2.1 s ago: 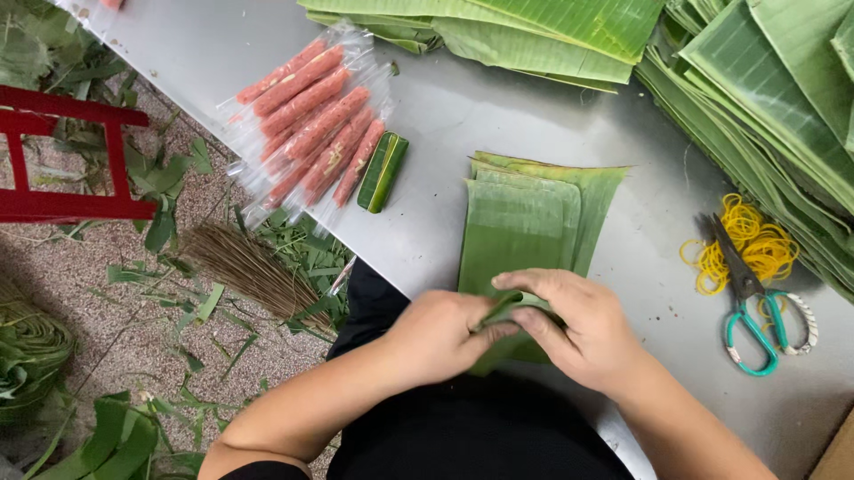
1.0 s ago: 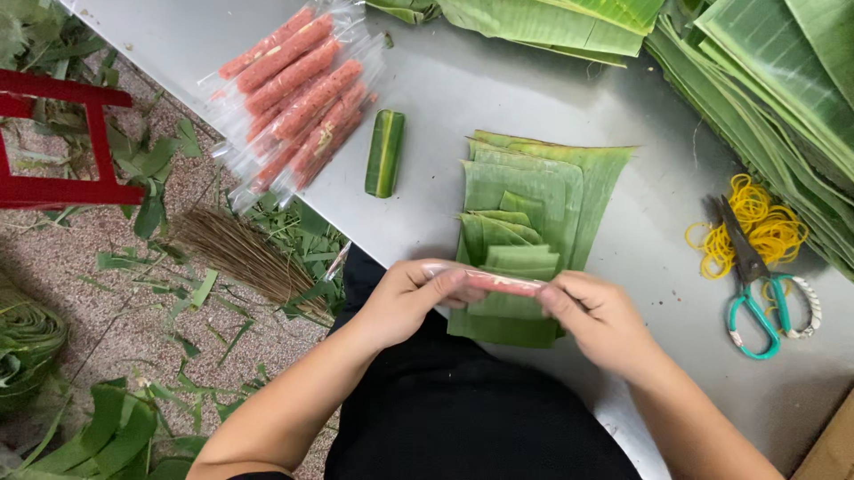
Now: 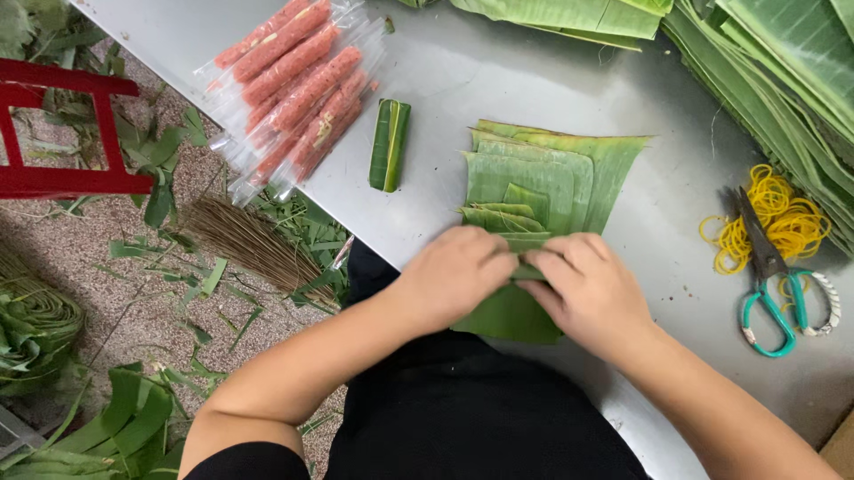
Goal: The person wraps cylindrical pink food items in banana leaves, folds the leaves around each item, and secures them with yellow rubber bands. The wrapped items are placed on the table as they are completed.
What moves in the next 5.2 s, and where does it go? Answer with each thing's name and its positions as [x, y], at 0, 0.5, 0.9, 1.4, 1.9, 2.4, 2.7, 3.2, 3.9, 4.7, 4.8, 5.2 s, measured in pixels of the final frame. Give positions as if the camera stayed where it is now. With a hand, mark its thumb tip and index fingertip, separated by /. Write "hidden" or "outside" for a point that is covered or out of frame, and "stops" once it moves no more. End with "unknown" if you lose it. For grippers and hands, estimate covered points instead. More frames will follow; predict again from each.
pink sausage in plastic sleeve: [495, 255] [479, 235] [473, 280] hidden hidden hidden hidden hidden hidden hidden hidden hidden
small folded banana leaf pieces: [507, 229] [502, 225] [497, 268] [516, 249] hidden hidden hidden hidden hidden hidden hidden hidden
banana leaf wrapper: [527, 207] [527, 207] [524, 229] [520, 233] [523, 238] [518, 199] [529, 261] [532, 278] [549, 318] [557, 304] [567, 296] [582, 317]
left hand: [502, 286]/[509, 264] [488, 345]/[493, 327] [492, 339]/[498, 321] [512, 298]/[509, 271] [508, 270]/[514, 248] [502, 219]/[511, 172] [521, 288]/[528, 240] [523, 295]/[523, 210] [528, 331]/[545, 281] [502, 334]/[555, 247] [505, 330]/[562, 254] [531, 350]/[572, 276]
right hand: [528, 284]/[531, 257] [531, 252]/[526, 230] [526, 322]/[521, 283] [526, 302]/[525, 269] [528, 265]/[525, 231] [523, 223]/[527, 178] [548, 256]/[531, 207] [521, 329]/[528, 262] [526, 332]/[522, 296] [549, 270]/[535, 265] [565, 272]/[555, 261] [640, 275]/[562, 277]

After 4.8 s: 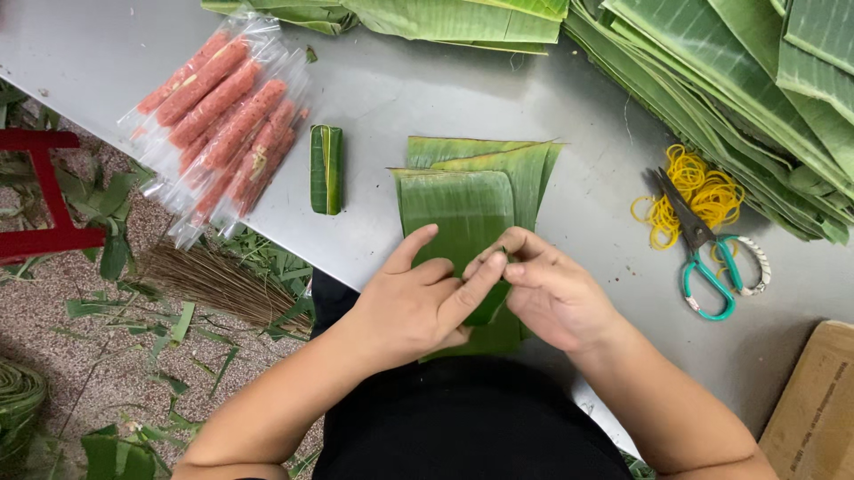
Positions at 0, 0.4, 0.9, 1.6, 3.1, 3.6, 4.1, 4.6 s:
banana leaf wrapper: [488, 296] [504, 315] [475, 286] [445, 265] [394, 242] [342, 188] hidden hidden
large banana leaf sheets: hidden hidden hidden hidden hidden hidden outside [300, 29]
yellow rubber band: hidden hidden [619, 209] [443, 272] hidden hidden hidden hidden
left hand: [466, 333]/[503, 254] [494, 349]/[515, 273] [472, 351]/[468, 230] [447, 329]/[429, 213] [388, 296]/[383, 189] [362, 242]/[375, 186] [362, 70]/[420, 32] [263, 5]/outside
right hand: [513, 269]/[503, 260] [576, 264]/[508, 275] [617, 225]/[628, 225] [477, 331]/[483, 331] [464, 136]/[461, 132] unknown

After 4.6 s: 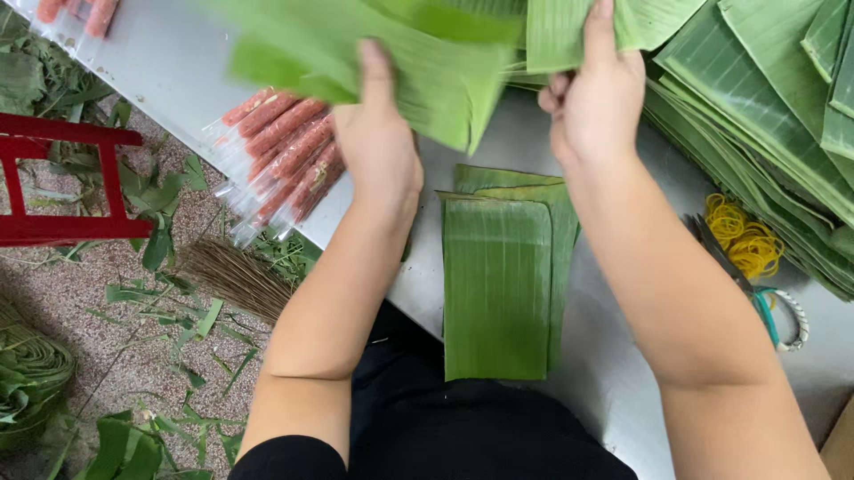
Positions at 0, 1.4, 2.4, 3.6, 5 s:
pink sausage in plastic sleeve: [298, 151] [298, 151] [298, 151] [496, 307] [463, 267]
pale green banana leaf piece: [587, 29] [531, 259] [507, 290] [499, 275] [495, 253]
large banana leaf sheets: [380, 60] [403, 51] stops
left hand: [350, 36]/[364, 23] [491, 297]/[507, 295] [457, 269]/[452, 241] [461, 310]/[459, 313] [476, 367]/[487, 353]
right hand: [604, 6]/[579, 34] [546, 255]/[540, 211] [519, 328]/[513, 312] [531, 314]/[544, 326] [517, 285]/[506, 262]

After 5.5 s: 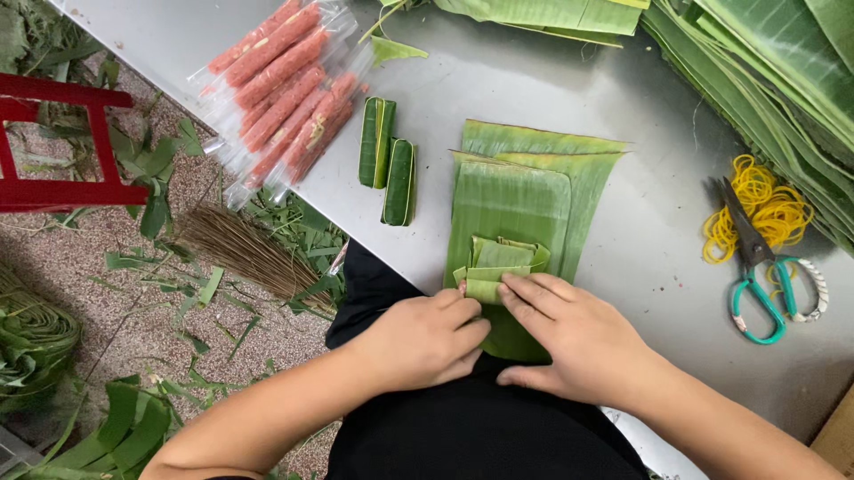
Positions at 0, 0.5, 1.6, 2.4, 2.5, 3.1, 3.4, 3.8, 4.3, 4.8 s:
banana leaf wrapper: [510, 233] [506, 255] [506, 233] [482, 261] [483, 260] [511, 274] [501, 274] [518, 313] [513, 296] [539, 281]
pale green banana leaf piece: [499, 269] [506, 246] hidden hidden hidden hidden hidden hidden hidden hidden
left hand: [469, 358]/[478, 331] [485, 274]/[478, 263] [498, 251]/[494, 217] [507, 285]/[504, 244] [503, 277]/[494, 238] [492, 333]/[492, 213] [501, 317]/[496, 236] [497, 298]/[519, 299] [498, 338]/[525, 237] [527, 325]/[537, 220]
right hand: [510, 371]/[503, 289] [518, 300]/[521, 271] [519, 251]/[519, 225] [536, 258]/[549, 264] [527, 270]/[541, 250] [511, 326]/[507, 246] [499, 331]/[501, 266] [505, 314]/[508, 288] [540, 250]/[517, 256] [556, 229]/[528, 225]

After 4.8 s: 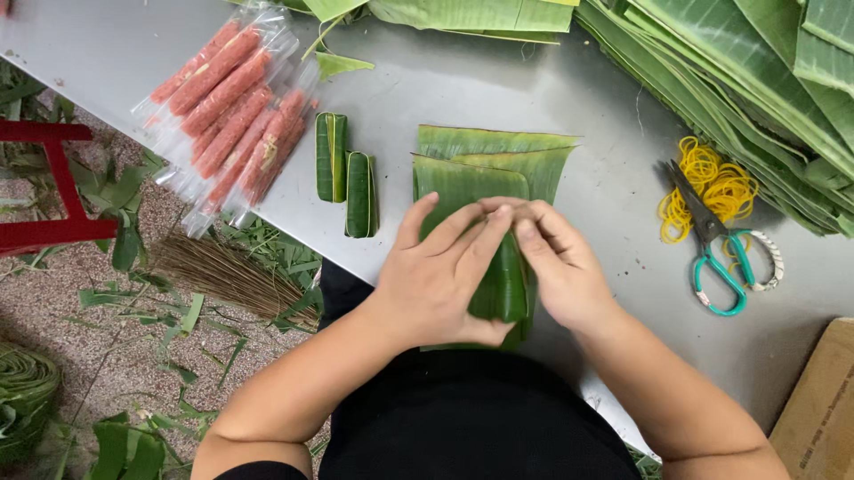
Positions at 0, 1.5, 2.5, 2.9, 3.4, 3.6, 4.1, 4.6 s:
banana leaf wrapper: [508, 277] [455, 241] [415, 206] [417, 210] [426, 196] [460, 198] [497, 286] [465, 250]
yellow rubber band: hidden [478, 261] [413, 257] [415, 260] [428, 249] [452, 254] [512, 265] [455, 264]
yellow rubber band: hidden [445, 127] [445, 127] [442, 128] [595, 150] [668, 160] stops
left hand: [504, 320]/[503, 218] [422, 275]/[482, 194] [392, 231]/[440, 175] [397, 238]/[435, 175] [402, 219]/[448, 167] [434, 223]/[469, 166] [492, 327]/[488, 212] [464, 286]/[481, 196]
right hand: [525, 226]/[498, 223] [540, 204]/[527, 215] [668, 180]/[678, 180] [477, 152]/[474, 137] [592, 204]/[599, 190] [472, 266]/[474, 250] [536, 227]/[521, 239] [478, 299]/[489, 292]

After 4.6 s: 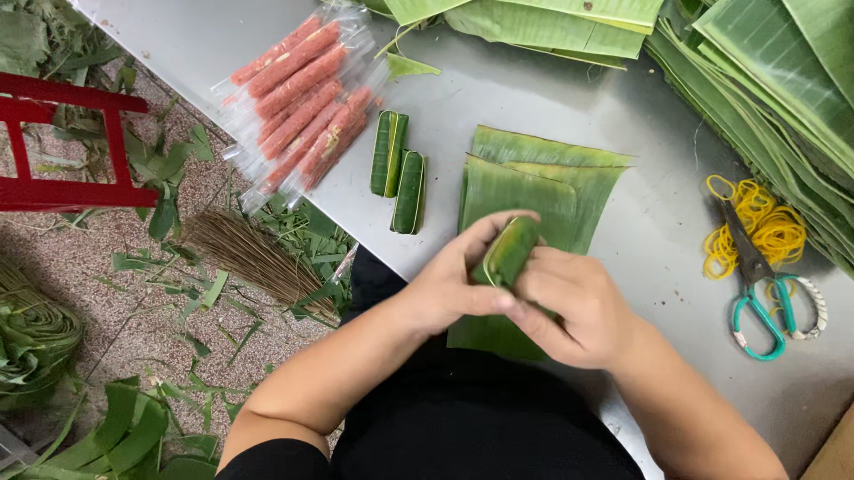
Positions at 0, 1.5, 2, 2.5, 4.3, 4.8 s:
banana leaf wrapper: [408, 192] [408, 192] [424, 146] [397, 125] [381, 131] [381, 131]
banana leaf wrapper: [507, 253] [370, 138] [350, 122] [328, 118] stops
banded banana leaf parcel: [388, 153] [388, 153] [397, 116] [373, 99] [359, 119] [359, 119]
large banana leaf sheets: [422, 9] [422, 9] [422, 9] outside hidden hidden
left hand: [501, 289]/[521, 204] [406, 216]/[377, 127] [438, 170]/[415, 105] [431, 174]/[389, 95] unknown
right hand: [510, 304]/[521, 298] [473, 23]/[460, 32] unknown

